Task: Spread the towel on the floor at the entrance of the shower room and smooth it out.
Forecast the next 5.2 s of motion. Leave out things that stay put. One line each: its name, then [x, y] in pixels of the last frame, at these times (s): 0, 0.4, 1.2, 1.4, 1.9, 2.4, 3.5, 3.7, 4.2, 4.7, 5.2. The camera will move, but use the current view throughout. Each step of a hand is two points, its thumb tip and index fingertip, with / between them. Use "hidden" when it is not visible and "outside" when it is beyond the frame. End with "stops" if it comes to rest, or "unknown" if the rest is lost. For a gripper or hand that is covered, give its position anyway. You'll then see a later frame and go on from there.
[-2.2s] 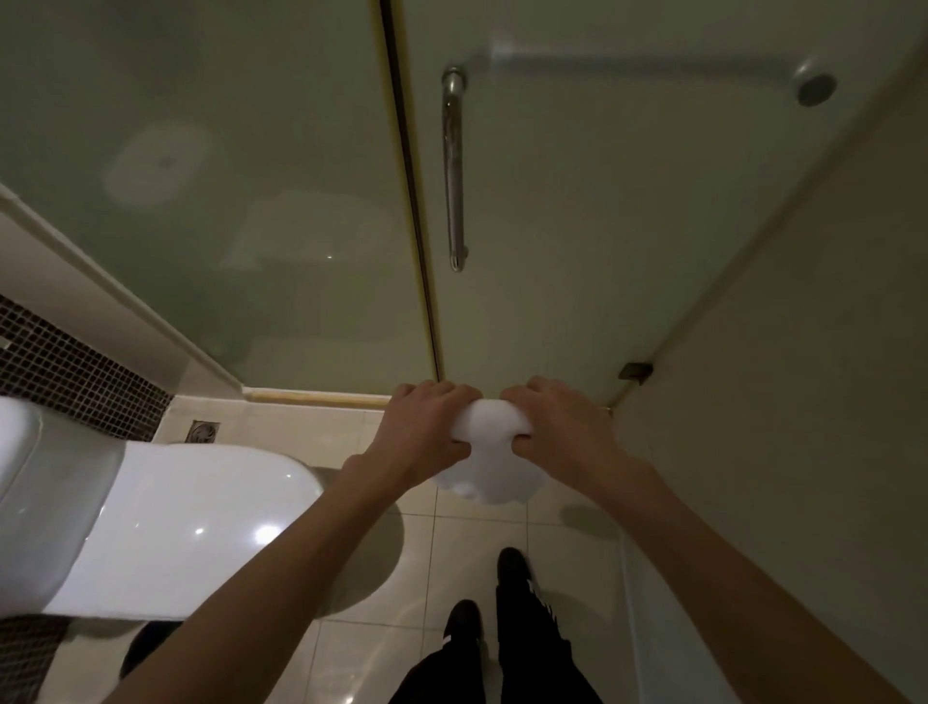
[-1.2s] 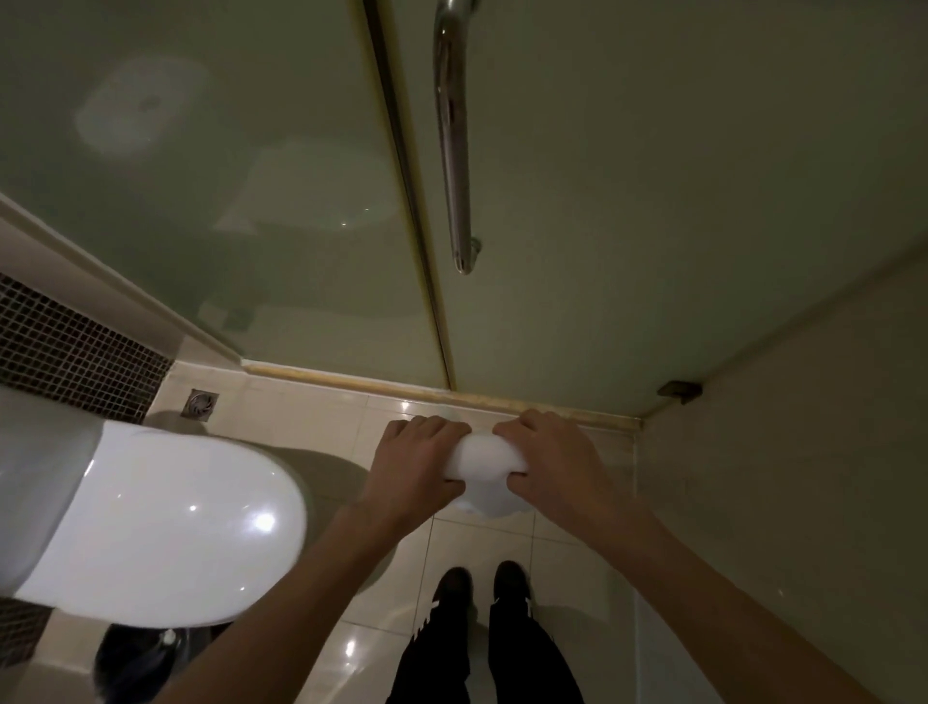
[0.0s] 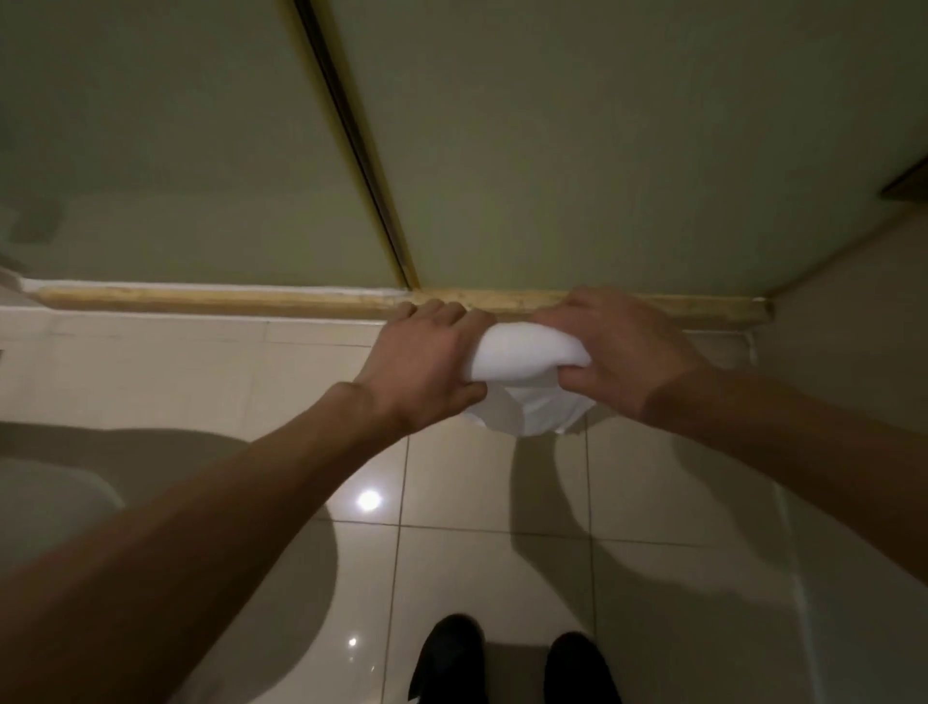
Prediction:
white towel: [525, 370] [505, 348] [494, 411] [497, 423] [496, 421] [502, 435] [582, 429] [554, 422] [514, 417] [528, 416] [527, 425]
left hand: [479, 385]/[488, 328] [473, 371]/[477, 333] [481, 481]/[471, 424] [491, 483]/[490, 417] [487, 443]/[472, 394] [483, 412]/[467, 391] [564, 434]/[550, 391] [531, 422]/[507, 383] [491, 413]/[483, 376] [473, 367]/[473, 341] [485, 418]/[490, 404]
right hand: [552, 365]/[527, 312] [542, 367]/[524, 325] [527, 506]/[516, 455] [512, 482]/[498, 435] [497, 476]/[499, 422] [504, 409]/[506, 382] [726, 437]/[755, 403] [691, 437]/[717, 399] [641, 439]/[663, 411] [587, 418]/[580, 376] [565, 398]/[545, 360]

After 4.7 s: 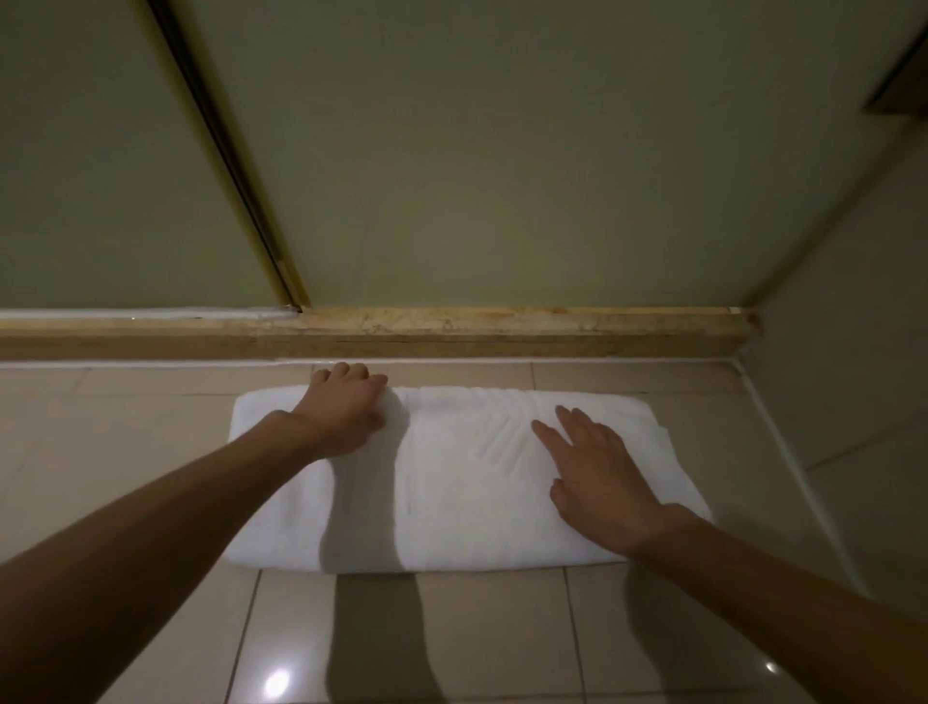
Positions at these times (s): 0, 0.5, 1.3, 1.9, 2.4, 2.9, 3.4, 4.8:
white towel: [464, 479] [459, 485] [474, 521] [467, 581] [465, 609] [462, 596] [485, 559] [517, 558]
left hand: [383, 411]/[385, 377] [391, 475]/[399, 451] [365, 614]/[416, 539] outside/[393, 687] [394, 640]/[399, 535] [416, 557]/[411, 476] [448, 520]/[426, 452] [386, 433]/[369, 403]
right hand: [551, 471]/[534, 409] [516, 442]/[480, 380] [540, 626]/[537, 610] outside [497, 668]/[495, 628] [510, 564]/[495, 497] [535, 506]/[513, 453] [569, 498]/[565, 444]

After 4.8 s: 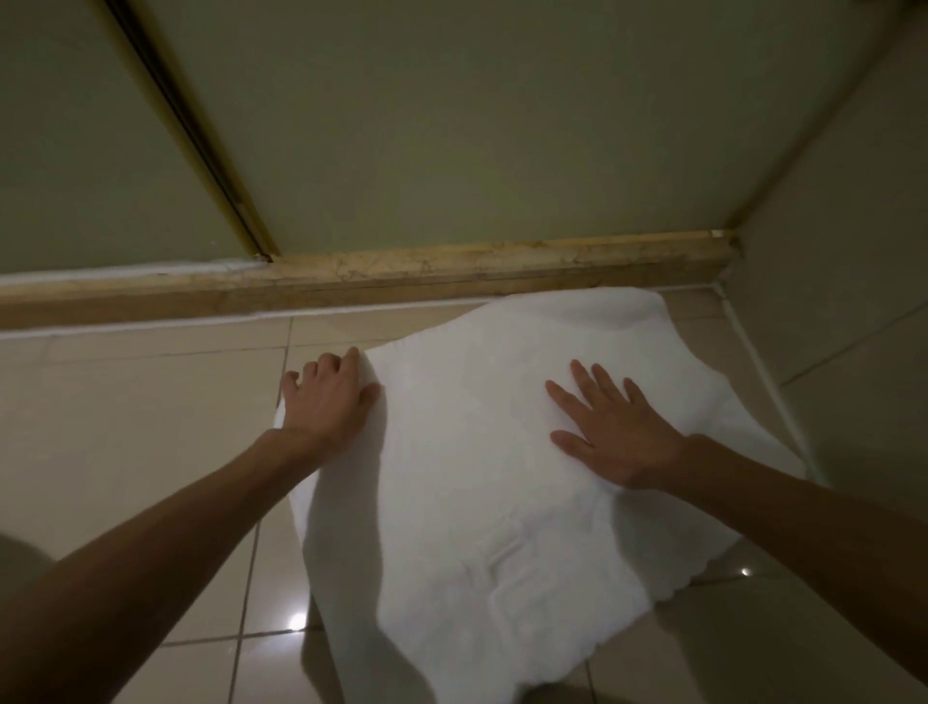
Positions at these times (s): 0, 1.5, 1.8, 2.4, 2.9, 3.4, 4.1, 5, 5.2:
white towel: [508, 486] [568, 508] [562, 492] [569, 491] [588, 517] [588, 508] [498, 504] [342, 501] [352, 490]
left hand: [371, 379]/[352, 351] [464, 476]/[441, 468] [472, 488]/[445, 496] [476, 471]/[458, 468] [474, 535]/[454, 542] [505, 473]/[475, 486] [395, 418]/[372, 473] [101, 511]/[86, 559] [130, 524]/[122, 529]
right hand: [555, 428]/[550, 378] [598, 440]/[582, 385] [600, 423]/[579, 370] [591, 392]/[573, 353] [486, 332]/[524, 324] [497, 349]/[509, 332] [394, 259]/[394, 254] [186, 397]/[199, 385] [183, 407]/[185, 391]

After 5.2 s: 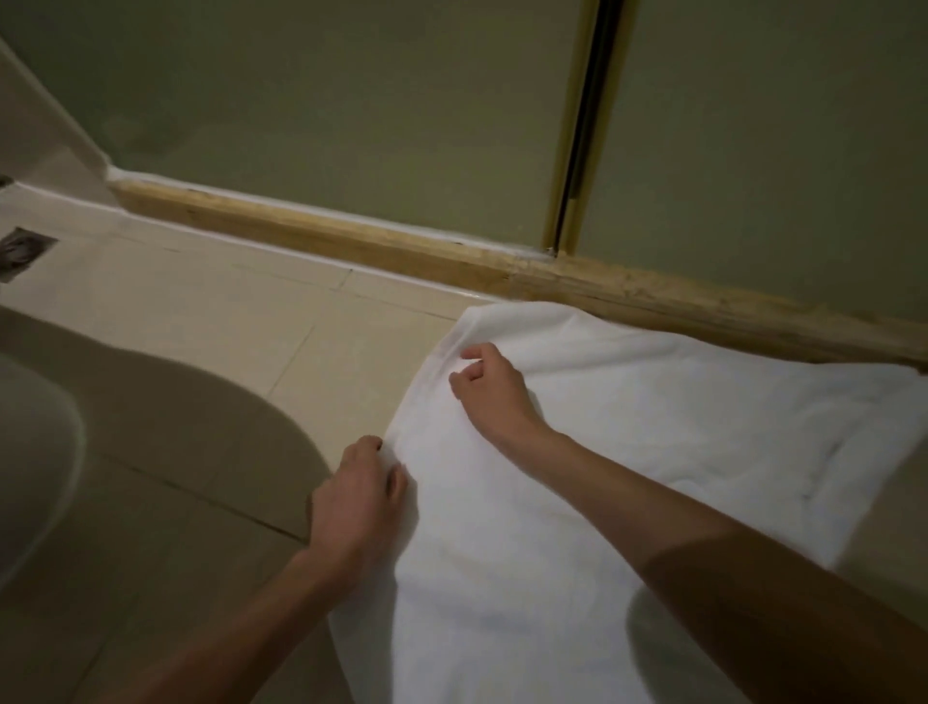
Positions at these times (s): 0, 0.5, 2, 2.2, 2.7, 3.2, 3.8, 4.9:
white towel: [594, 515] [594, 539] [577, 508] [593, 519] [576, 503] [554, 485] [555, 478] [598, 501]
left hand: [395, 461]/[387, 462] [525, 487]/[514, 420] [733, 535]/[721, 468] [830, 545]/[813, 484] [770, 484]/[756, 508] [707, 439]/[724, 464] [710, 442]/[712, 471] [779, 471]/[792, 495]
right hand: [457, 372]/[460, 357] [527, 409]/[508, 390] [862, 503]/[873, 503] [856, 488]/[863, 478] [837, 501]/[837, 476] [800, 440]/[793, 431] [784, 440]/[786, 416] [908, 469]/[902, 493]

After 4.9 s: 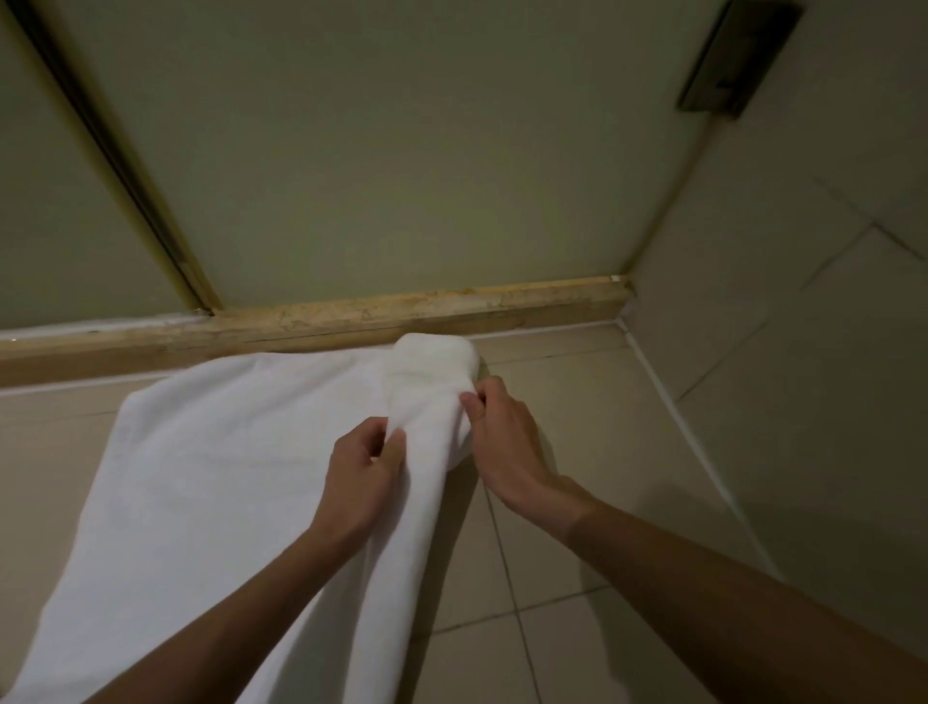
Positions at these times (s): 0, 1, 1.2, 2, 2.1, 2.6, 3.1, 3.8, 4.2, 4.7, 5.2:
white towel: [254, 523] [347, 516] [376, 517] [457, 463] [461, 459] [452, 451] [449, 449] [460, 443] [455, 443] [432, 472] [375, 521]
left hand: [396, 427]/[411, 440] [416, 501]/[397, 442] [426, 506]/[401, 443] [581, 422]/[589, 373] [589, 419]/[587, 367] [579, 417]/[576, 362] [586, 406]/[573, 362] [586, 391]/[577, 341] [577, 377]/[560, 339] [607, 422]/[590, 380] [623, 643]/[617, 538]
right hand: [463, 389]/[471, 406] [628, 374]/[644, 387] [638, 386]/[652, 389] [613, 417]/[623, 414] [607, 428]/[627, 402] [634, 370]/[632, 364] [619, 370]/[622, 342] [580, 377]/[611, 363] [581, 380]/[589, 357] [606, 439]/[600, 415] [652, 569]/[653, 533]

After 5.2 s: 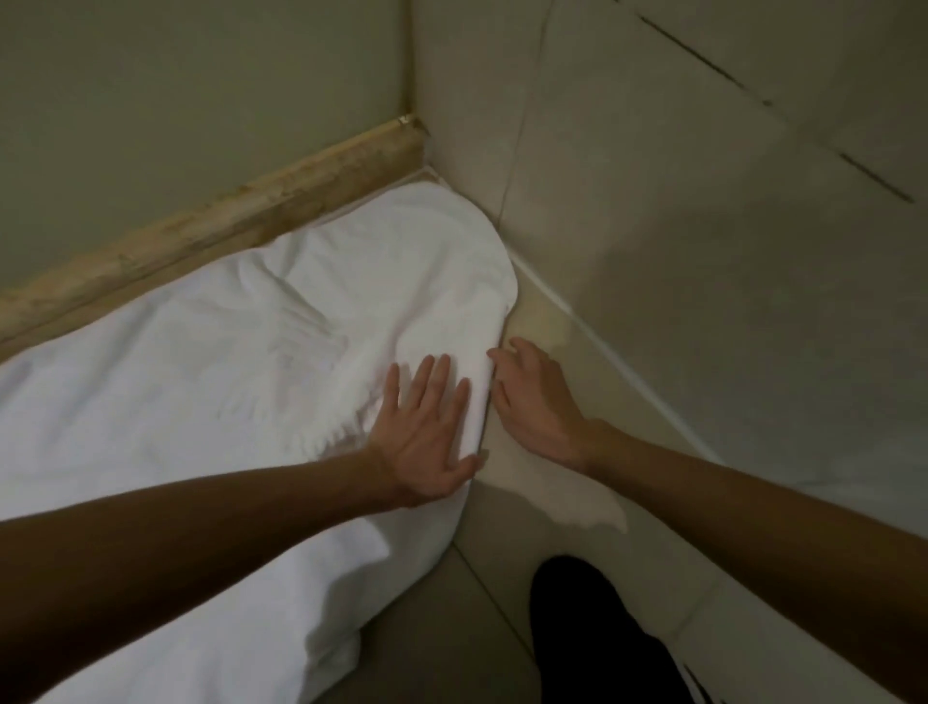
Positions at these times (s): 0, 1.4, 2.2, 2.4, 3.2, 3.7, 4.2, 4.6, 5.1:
white towel: [225, 457] [194, 471] [280, 428] [285, 432] [297, 406] [287, 413] [288, 413] [303, 401] [316, 390]
left hand: [484, 448]/[464, 370] [402, 364]/[408, 364] [500, 431]/[511, 382] [493, 441]/[499, 391] [488, 400]/[522, 354] [472, 405]/[504, 356] [499, 403]/[528, 352] [536, 447]/[558, 399] [551, 447]/[557, 398]
right hand: [498, 382]/[495, 353] [438, 413]/[451, 408] [542, 451]/[544, 440] [548, 444]/[545, 437] [529, 428]/[521, 385] [517, 387]/[519, 401] [561, 359]/[564, 360] [609, 378]/[597, 349] [548, 418]/[566, 373]

